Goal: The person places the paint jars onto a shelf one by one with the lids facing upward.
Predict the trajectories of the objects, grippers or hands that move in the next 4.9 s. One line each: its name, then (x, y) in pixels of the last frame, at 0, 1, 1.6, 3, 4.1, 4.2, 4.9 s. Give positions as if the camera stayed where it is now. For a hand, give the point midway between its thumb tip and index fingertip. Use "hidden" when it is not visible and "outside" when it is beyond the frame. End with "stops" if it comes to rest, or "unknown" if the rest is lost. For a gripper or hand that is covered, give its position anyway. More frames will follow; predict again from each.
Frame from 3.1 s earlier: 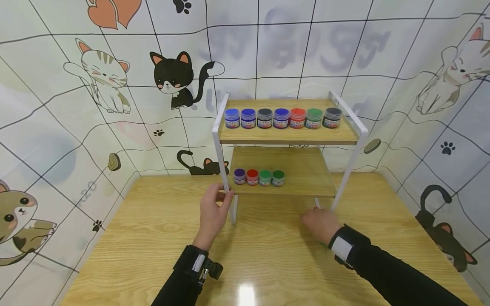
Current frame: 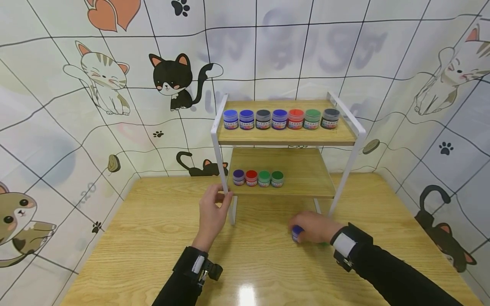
small paint jar with blue lid: (297, 233) (293, 227) (294, 219) (294, 183) (291, 180) stops
right hand: (297, 238) (293, 230) (292, 222) (293, 184) (291, 179) stops

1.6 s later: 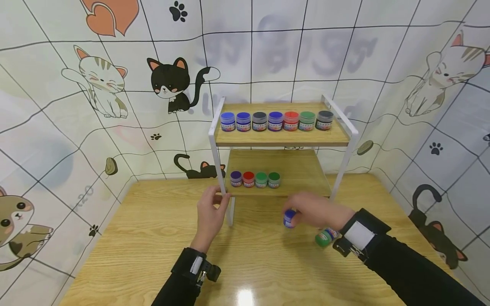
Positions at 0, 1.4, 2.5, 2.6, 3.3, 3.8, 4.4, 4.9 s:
small paint jar with blue lid: (290, 218) (291, 183) (287, 181) stops
right hand: (289, 222) (289, 184) (287, 179) (287, 179) (289, 176) (291, 182) (295, 211) (303, 229)

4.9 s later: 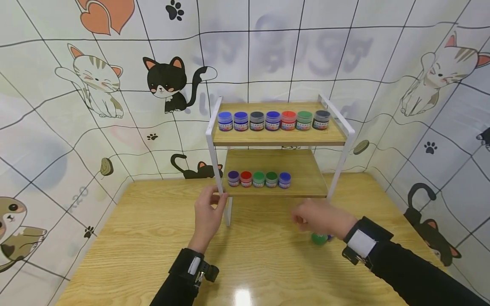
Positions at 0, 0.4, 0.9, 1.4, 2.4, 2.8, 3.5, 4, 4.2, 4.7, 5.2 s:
small paint jar with green lid: (319, 237) (319, 237) (318, 238) (317, 239) (309, 243) (307, 244) (303, 239) (302, 237) (300, 235) (297, 226) (297, 216)
right hand: (301, 228) (314, 235) (322, 238) (321, 238) (315, 246) (311, 247) (302, 243) (302, 237) (300, 234) (298, 227) (297, 216)

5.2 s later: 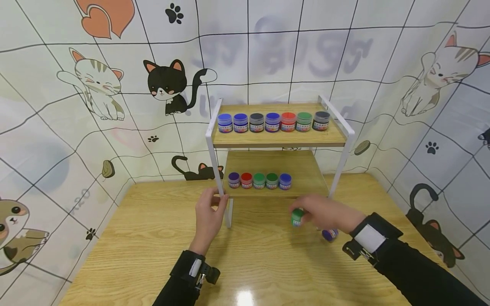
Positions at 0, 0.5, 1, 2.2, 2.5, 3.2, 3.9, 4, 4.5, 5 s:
small paint jar with green lid: (297, 218) (298, 204) (299, 183) stops
right hand: (298, 217) (298, 204) (301, 185) (299, 183) (299, 183) (302, 176) (297, 212) (299, 217) (316, 229) (334, 236)

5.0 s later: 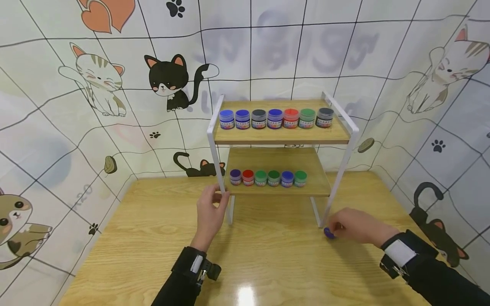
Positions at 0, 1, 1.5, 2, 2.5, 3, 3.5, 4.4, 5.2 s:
small paint jar with purple lid: (331, 232) (332, 231) (334, 234) (334, 237) (330, 242) (323, 246) (316, 233) (307, 203) (311, 175)
right hand: (336, 235) (336, 232) (339, 237) (337, 239) (335, 244) (323, 247) (316, 233) (306, 203) (312, 174)

